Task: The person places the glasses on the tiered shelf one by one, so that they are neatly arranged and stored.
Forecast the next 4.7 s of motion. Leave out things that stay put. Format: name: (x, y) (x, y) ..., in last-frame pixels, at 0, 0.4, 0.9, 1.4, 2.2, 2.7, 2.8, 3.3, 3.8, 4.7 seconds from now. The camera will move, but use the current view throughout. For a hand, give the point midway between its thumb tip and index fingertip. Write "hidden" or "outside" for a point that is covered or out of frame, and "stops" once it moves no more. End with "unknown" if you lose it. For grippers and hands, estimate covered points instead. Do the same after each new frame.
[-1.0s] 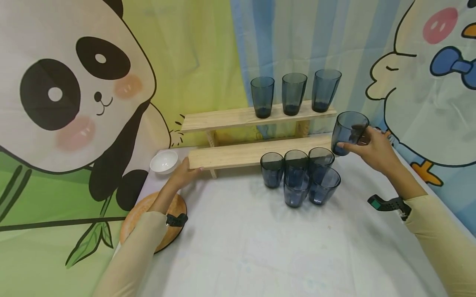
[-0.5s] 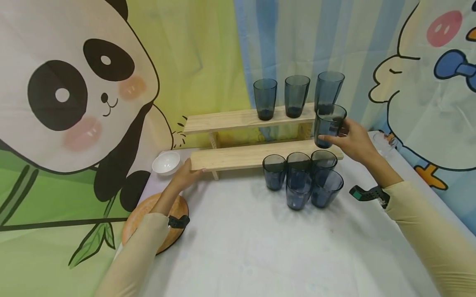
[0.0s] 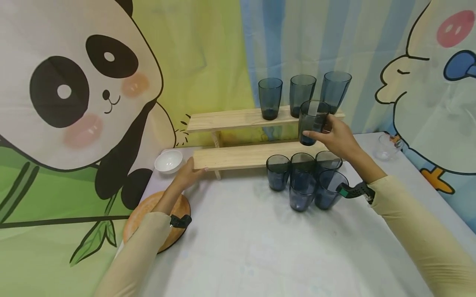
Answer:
smoky blue drinking glass: (312, 122) (290, 125) (267, 121) (250, 112) (241, 104) stops
right hand: (309, 126) (287, 129) (264, 123) (249, 114) (241, 100) (242, 98) (241, 99) (253, 116) (325, 138) (329, 186)

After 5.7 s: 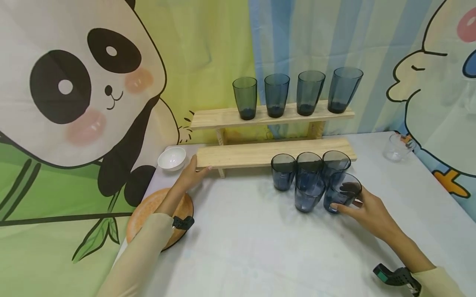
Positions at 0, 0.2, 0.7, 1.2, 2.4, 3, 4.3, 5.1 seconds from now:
smoky blue drinking glass: (341, 193) (345, 192) (349, 185) (355, 161) (289, 131) (261, 131) (216, 103) (215, 99)
right hand: (338, 196) (341, 196) (346, 189) (352, 166) (286, 134) (260, 133) (215, 101) (214, 97)

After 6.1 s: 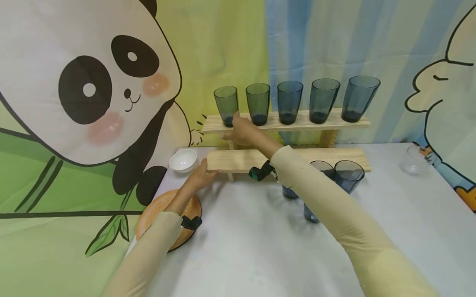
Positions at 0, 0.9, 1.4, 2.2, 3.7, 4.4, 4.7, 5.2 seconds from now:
smoky blue drinking glass: (347, 176) (347, 176) (347, 176) (349, 179) (371, 157) (365, 146) (363, 144) (360, 143)
right hand: (227, 122) (346, 157) (349, 181) (345, 179) (369, 155) (364, 143) stops

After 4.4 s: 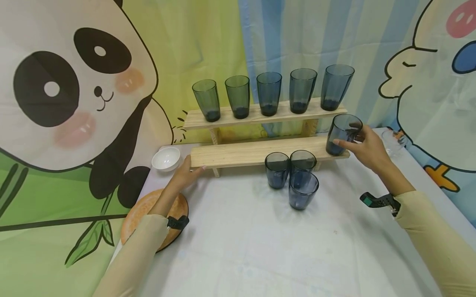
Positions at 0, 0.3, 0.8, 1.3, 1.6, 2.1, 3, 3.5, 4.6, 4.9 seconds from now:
smoky blue drinking glass: (302, 166) (302, 166) (302, 166) (302, 166) (302, 166) (302, 166) (316, 170) (316, 170) (324, 159) (321, 151)
right hand: (342, 132) (340, 131) (340, 133) (331, 160) (314, 162) (305, 161) (319, 167) (314, 171) (323, 159) (319, 154)

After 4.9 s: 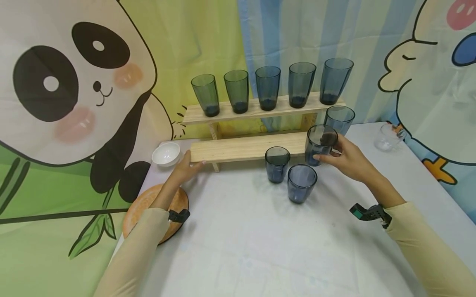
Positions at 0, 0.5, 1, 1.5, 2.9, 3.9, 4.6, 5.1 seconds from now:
smoky blue drinking glass: (319, 145) (311, 135) (304, 131) stops
smoky blue drinking glass: (277, 164) (277, 164) (277, 164) (277, 164) (276, 165) (276, 164) (274, 156) (274, 141)
right hand: (318, 148) (310, 135) (303, 132) (303, 130) (281, 163) (277, 160) (275, 149) (273, 137)

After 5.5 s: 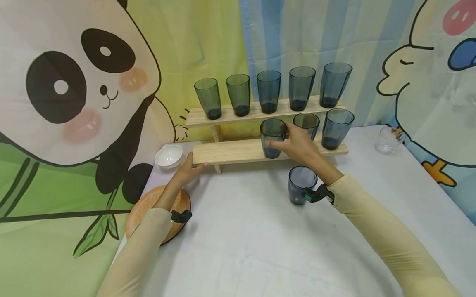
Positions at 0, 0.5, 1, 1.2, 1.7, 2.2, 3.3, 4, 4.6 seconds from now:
smoky blue drinking glass: (301, 185) (301, 185) (301, 185) (301, 185) (301, 185) (301, 185) (301, 185) (289, 186) (262, 162)
right hand: (272, 137) (272, 130) (271, 128) (270, 129) (278, 148) (298, 165) (298, 187) (287, 187) (259, 165)

